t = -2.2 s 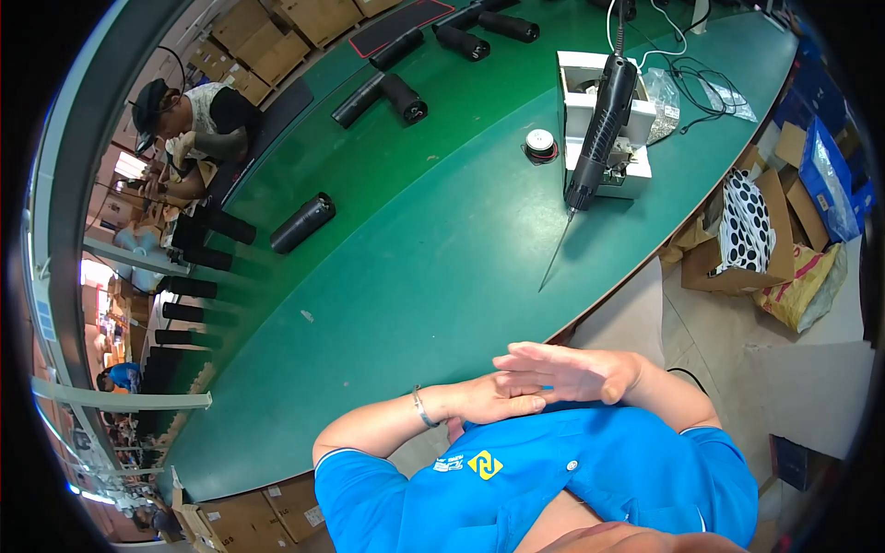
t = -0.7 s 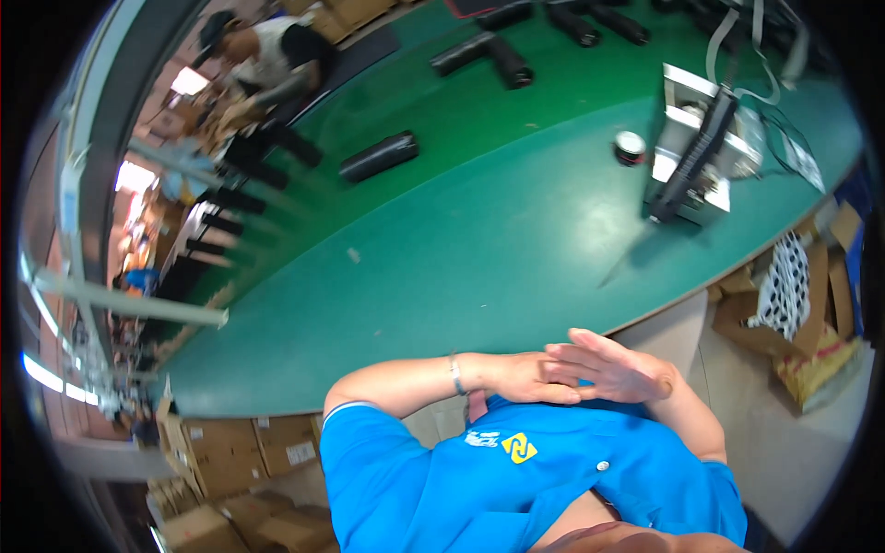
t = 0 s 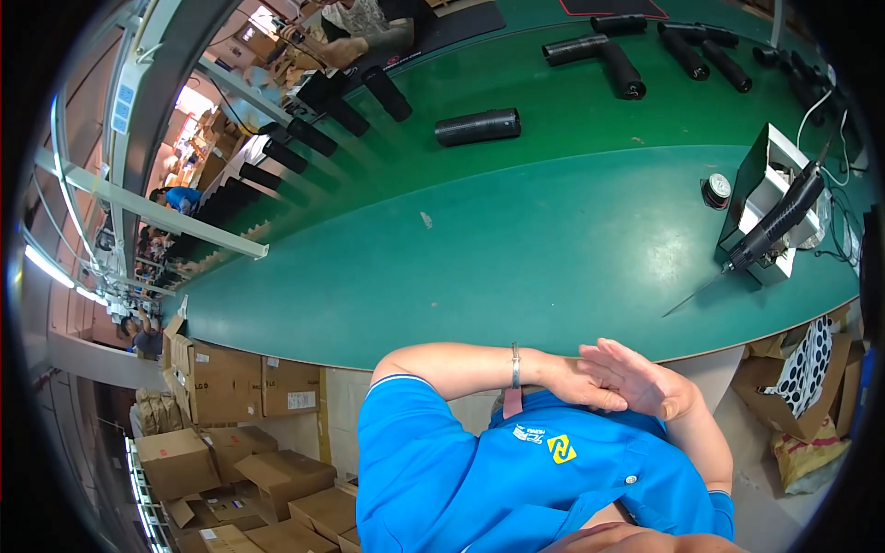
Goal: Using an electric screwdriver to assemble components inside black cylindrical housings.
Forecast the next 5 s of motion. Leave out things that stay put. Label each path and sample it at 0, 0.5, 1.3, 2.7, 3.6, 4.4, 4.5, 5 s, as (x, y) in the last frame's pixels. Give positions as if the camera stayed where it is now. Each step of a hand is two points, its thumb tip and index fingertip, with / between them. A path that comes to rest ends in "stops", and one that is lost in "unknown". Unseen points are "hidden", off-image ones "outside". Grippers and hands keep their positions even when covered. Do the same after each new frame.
left hand: (620, 405)/(609, 413) (598, 384)/(584, 393) (555, 369)/(571, 335) (597, 352)/(613, 346) (592, 357)/(601, 343) (580, 303)/(563, 289) (582, 309)/(562, 300) (573, 307)/(565, 316)
right hand: (667, 420)/(601, 340) (664, 381)/(596, 317) (535, 290)/(515, 285) (574, 281)/(521, 272) (570, 258)/(530, 255) (630, 213)/(560, 214) (627, 217)/(555, 218) (608, 241)/(541, 236)

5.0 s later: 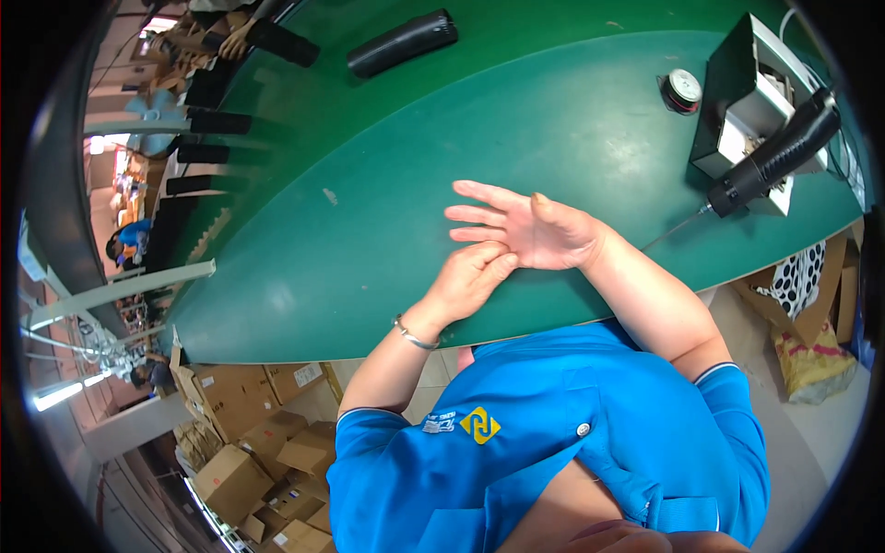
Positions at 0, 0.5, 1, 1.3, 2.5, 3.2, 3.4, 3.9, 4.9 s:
left hand: (519, 264)/(513, 273) (517, 270)/(520, 281) (496, 255)/(509, 266) (485, 238)/(507, 249) (546, 210)/(571, 244) (626, 263)/(642, 281) (617, 261)/(635, 275) (432, 325)/(450, 300) (515, 295)/(537, 272)
right hand: (542, 197)/(462, 189) (551, 197)/(458, 200) (530, 177)/(457, 186) (520, 172)/(459, 176) (492, 244)/(471, 196) (439, 469)/(415, 448) (391, 423)/(372, 401) (353, 472)/(355, 457) (454, 533)/(410, 504)

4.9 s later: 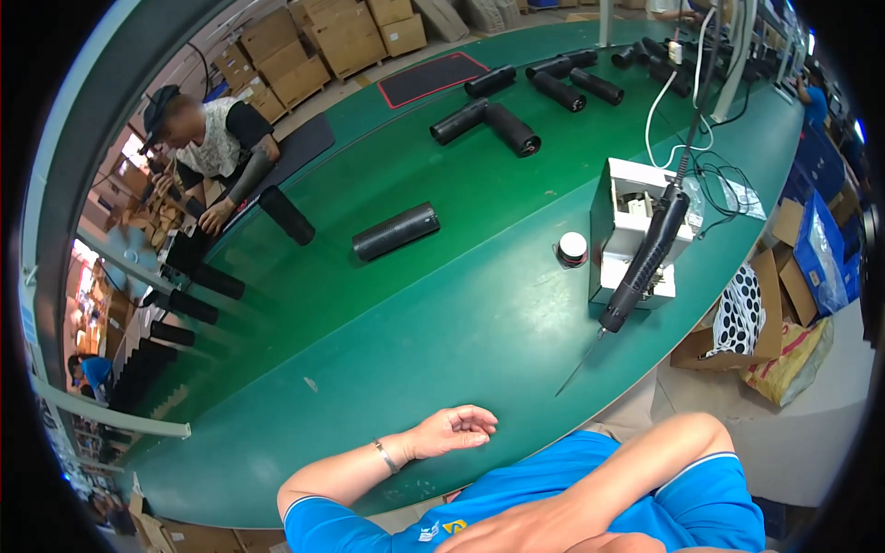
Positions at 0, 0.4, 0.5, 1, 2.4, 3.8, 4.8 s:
black cylindrical housing: (286, 214) (286, 214) (286, 214) (286, 214) (286, 214) (404, 280) (490, 361)
left hand: (480, 440)/(492, 420) (477, 471)/(489, 450) (481, 474)/(493, 452) (481, 473)/(495, 450) (481, 470)/(495, 449) (439, 317)/(426, 284) (515, 379)/(492, 337)
right hand: outside (609, 388)/(602, 371) (623, 372)/(621, 355) (602, 367)/(607, 339) (713, 241)/(724, 246) (710, 252)/(724, 249) (642, 289)/(642, 273)

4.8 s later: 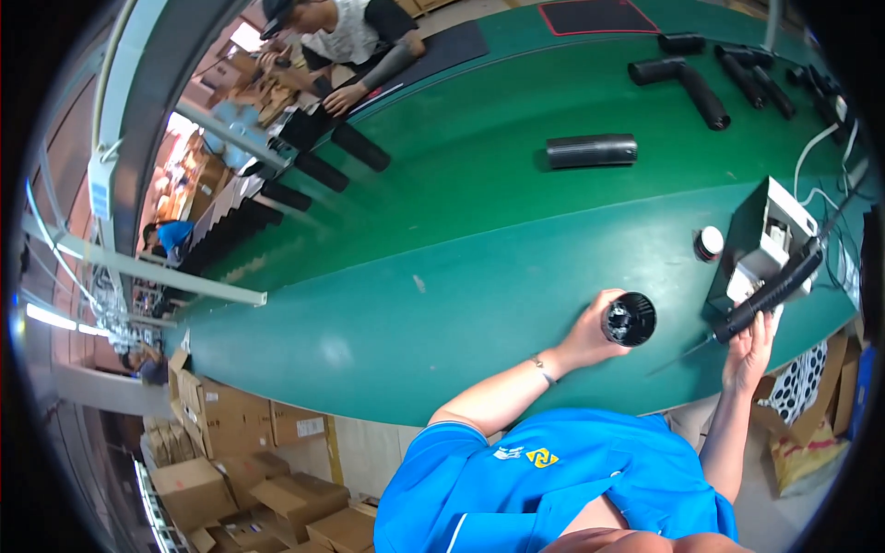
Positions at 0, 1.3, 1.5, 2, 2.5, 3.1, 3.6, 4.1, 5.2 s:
black electric screwdriver: (769, 293) (803, 354) (809, 357) (860, 332) (846, 309) (855, 314) (828, 341) (786, 373) (777, 338)
black cylindrical housing: (626, 319) (631, 310) (625, 314) (626, 318) (628, 315) (629, 315) (645, 340) (642, 347) (642, 347)
left hand: (625, 341)/(622, 294) (629, 340)/(622, 294) (616, 339)/(616, 296) (619, 339)/(618, 299) (620, 341)/(619, 302) (620, 341)/(621, 301) (616, 347)/(624, 307) (610, 352)/(615, 316) (610, 360)/(614, 318)
right hand: (756, 312)/(760, 297) (769, 374)/(798, 303) (781, 374)/(816, 311) unknown

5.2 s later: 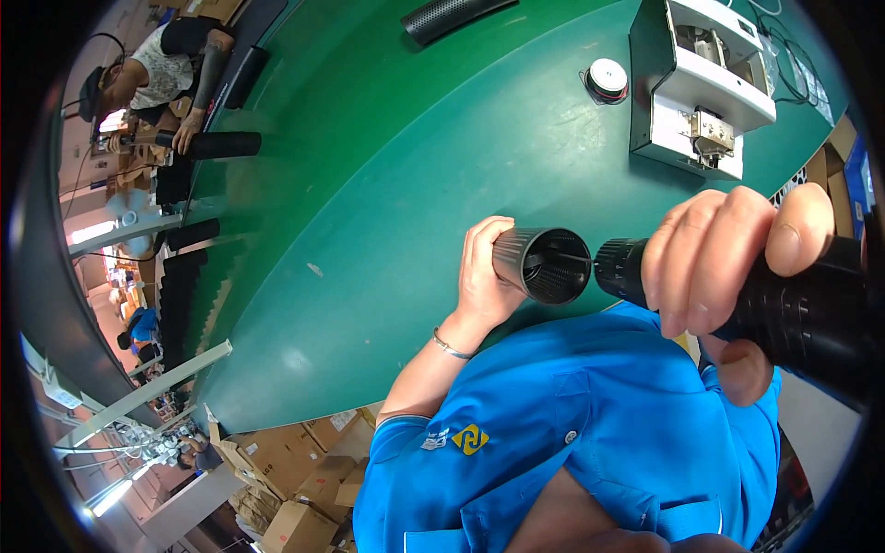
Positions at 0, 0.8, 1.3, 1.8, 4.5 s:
black electric screwdriver: (747, 301) hidden (850, 276) (788, 366) (771, 329)
black cylindrical housing: (542, 263) (516, 217) (555, 263) (553, 271) (556, 264)
left hand: (534, 266)/(511, 222) (522, 255)/(501, 203) (548, 265)/(519, 213) (542, 263)/(527, 225) (544, 260)/(524, 222)

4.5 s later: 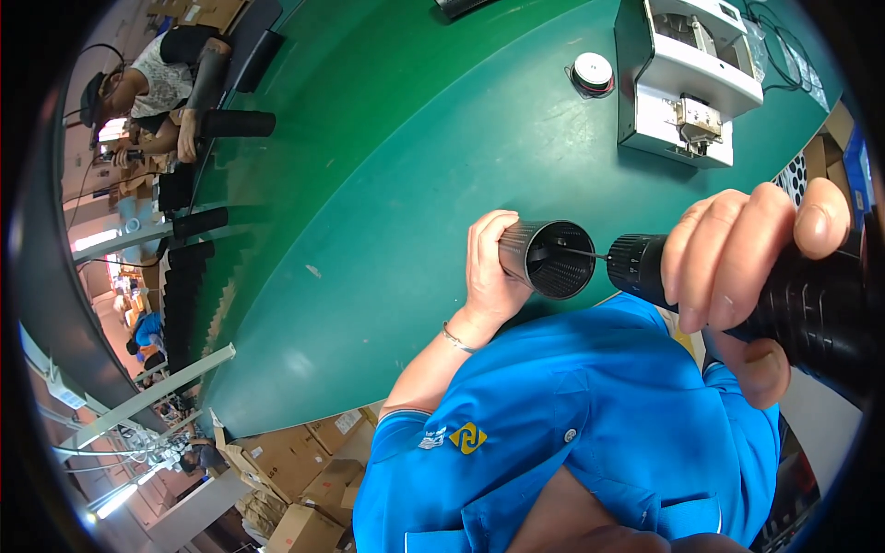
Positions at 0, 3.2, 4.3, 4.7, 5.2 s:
black electric screwdriver: (754, 293) (809, 267) hidden hidden (848, 207)
black cylindrical housing: (548, 256) (541, 264) (376, 9) (376, 9) hidden
black cylindrical housing: (238, 123) (238, 123) (246, 106) (293, 99) (498, 240)
left hand: (536, 253)/(514, 215) (542, 251)/(506, 220) (269, 84)/(254, 99) (323, 102)/(296, 101) (517, 238)/(490, 196)

